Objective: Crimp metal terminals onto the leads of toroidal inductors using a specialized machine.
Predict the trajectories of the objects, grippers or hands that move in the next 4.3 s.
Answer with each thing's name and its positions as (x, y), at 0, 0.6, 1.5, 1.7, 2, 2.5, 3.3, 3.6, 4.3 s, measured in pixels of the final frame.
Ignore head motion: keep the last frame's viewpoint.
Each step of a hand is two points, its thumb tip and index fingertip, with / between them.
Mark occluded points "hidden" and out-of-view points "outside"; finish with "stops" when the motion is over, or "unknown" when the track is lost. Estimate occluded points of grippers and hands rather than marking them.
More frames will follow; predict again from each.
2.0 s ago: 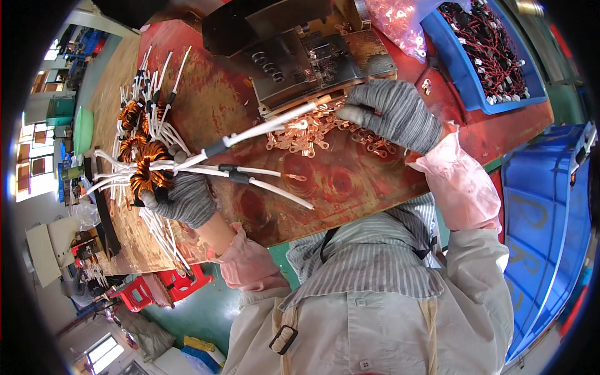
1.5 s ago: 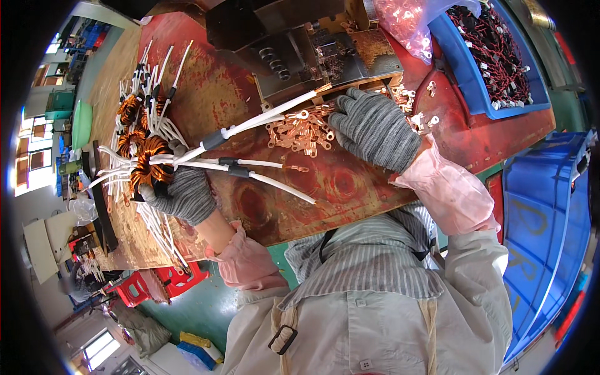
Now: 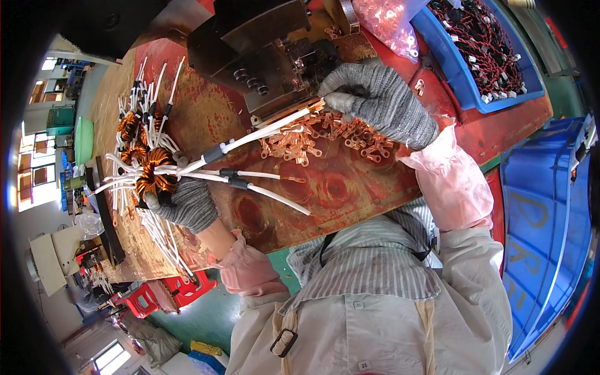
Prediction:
copper toroidal inductor with white leads: (156, 173) (139, 161) (141, 161) (141, 160) (142, 160) (138, 164) (138, 199) (141, 194) (130, 200)
copper ring terminal: (318, 105) (299, 86) (291, 75) (292, 75) (284, 82) (311, 91) (350, 274) (364, 254) (348, 254)
left hand: (146, 200)/(149, 166) (129, 180)/(130, 157) (130, 178)/(134, 157) (131, 178)/(134, 155) (132, 178)/(136, 154) (132, 195)/(136, 149) (147, 226)/(148, 174) (155, 223)/(152, 170) (146, 234)/(142, 193)
right hand: (332, 100)/(324, 93) (313, 81)/(307, 74) (303, 69)/(299, 61) (304, 67)/(301, 59) (320, 50)/(318, 45) (349, 125)/(341, 120) (335, 99)/(333, 84) (347, 119)/(359, 101) (344, 120)/(343, 110)

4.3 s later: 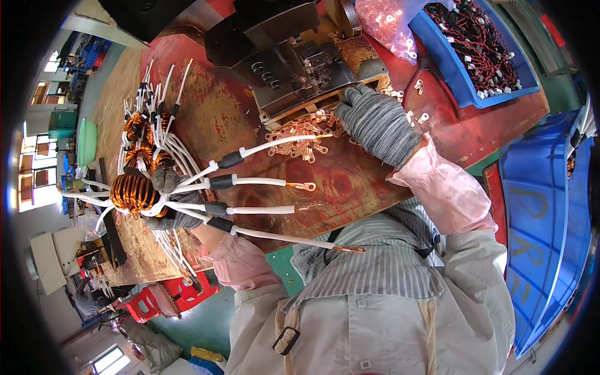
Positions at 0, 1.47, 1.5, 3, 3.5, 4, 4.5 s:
copper toroidal inductor with white leads: (135, 193) (134, 190) (135, 189) hidden (148, 183) (158, 213) (155, 265)
copper ring terminal: (353, 249) (346, 210) (345, 208) hidden (369, 201) (401, 237) hidden
copper ring terminal: hidden (315, 93) (313, 92) hidden (334, 114) (358, 166) hidden
right hand: (348, 118)/(346, 109) (329, 86)/(315, 76) (327, 83)/(314, 74) (323, 54)/(323, 45) (364, 62)/(354, 60) (405, 156)/(401, 159) (370, 228)/(371, 229)

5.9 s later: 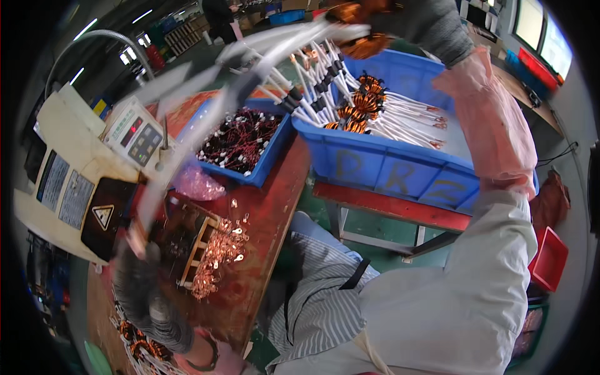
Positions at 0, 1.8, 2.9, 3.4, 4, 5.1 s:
copper toroidal inductor with white leads: (159, 340) (159, 340) (234, 350) (230, 322) (166, 305) (165, 338)
left hand: (163, 294)/(129, 245) (172, 339)/(159, 342) (222, 367)/(208, 365) (265, 335)/(244, 325) (181, 324)/(158, 321) (166, 355)/(153, 325)
right hand: (376, 22)/outside (288, 245)/(277, 236) (231, 334)/(222, 329) (254, 315)/(248, 307) (197, 297)/(205, 312) (231, 276)/(238, 276)

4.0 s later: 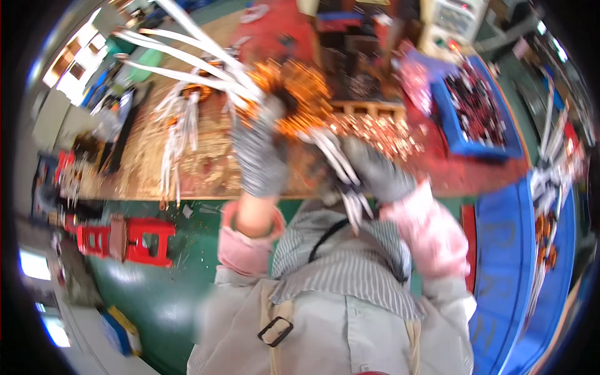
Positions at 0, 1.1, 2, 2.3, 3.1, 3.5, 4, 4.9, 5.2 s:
copper toroidal inductor with white leads: (286, 97) (238, 111) (225, 98) (218, 107) (222, 107) (221, 110) (217, 110) (207, 111) (207, 111)
copper ring terminal: hidden hidden hidden hidden (393, 130) (377, 122) (375, 107) (361, 87) (362, 87)
left hand: (289, 123)/(279, 95) (235, 119)/(259, 91) (231, 88)/(248, 74) (229, 99)/(240, 88) (228, 100)/(238, 89) (219, 100)/(241, 81) (217, 101)/(237, 82) stops
right hand: (354, 136)/(323, 147) (372, 160)/(370, 167) (407, 142)/(402, 147) (391, 174)/(383, 162) (399, 136)/(395, 130) (389, 124)/(384, 118) (385, 108)/(378, 105) (369, 86)/(365, 84) (370, 85)/(367, 82)

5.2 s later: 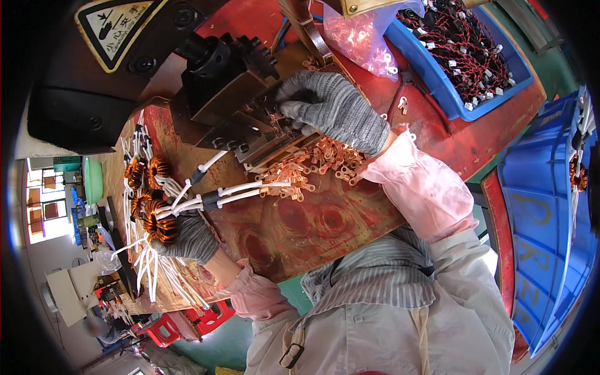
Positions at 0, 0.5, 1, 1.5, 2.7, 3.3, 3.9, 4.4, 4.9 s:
copper toroidal inductor with white leads: (161, 221) (161, 222) (160, 224) (162, 233) (157, 228) stops
copper ring terminal: (277, 116) (277, 116) (317, 142) (350, 280) (342, 199) (339, 191) (313, 159) (302, 153) (300, 153)
copper ring terminal: hidden hidden hidden hidden (316, 162) (310, 156) (280, 128) (276, 117) (275, 117)
left hand: (153, 243)/(155, 209) (153, 243)/(155, 207) (153, 248)/(151, 210) (158, 258)/(163, 214) (157, 258)/(153, 215) (155, 258)/(150, 216) (157, 263)/(147, 218) stops
right hand: (285, 107)/(280, 100) (298, 90)/(300, 84) (323, 172)/(316, 154) (318, 162)/(317, 168) (330, 157)/(326, 151) (325, 149)/(321, 146) (294, 119)/(294, 112) (285, 110)/(285, 105) (286, 108)/(284, 104)

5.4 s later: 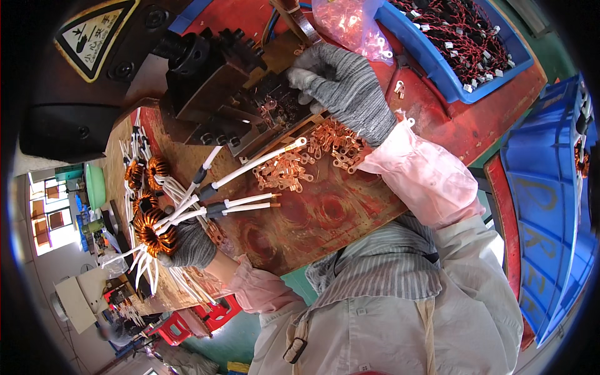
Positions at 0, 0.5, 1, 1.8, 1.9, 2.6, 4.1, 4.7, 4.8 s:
copper toroidal inductor with white leads: (155, 232) (157, 229) (162, 218) (161, 247) (161, 243) (174, 218) (161, 228) (164, 219) (163, 219)
left hand: (159, 264)/(147, 221) (157, 260)/(149, 217) (170, 247)/(162, 196) (167, 249)/(163, 210) (165, 247)/(165, 209) (182, 248)/(171, 202) (171, 255)/(166, 217) (171, 245)/(157, 214) (173, 245)/(159, 210)
right hand: (295, 77)/(295, 72) (263, 207)/(237, 182) (287, 231)/(277, 216) (309, 232)/(292, 224) (307, 229)/(290, 211) (315, 182)/(311, 171) (323, 155)/(307, 148) (312, 139)/(315, 138) (314, 140)/(310, 137)

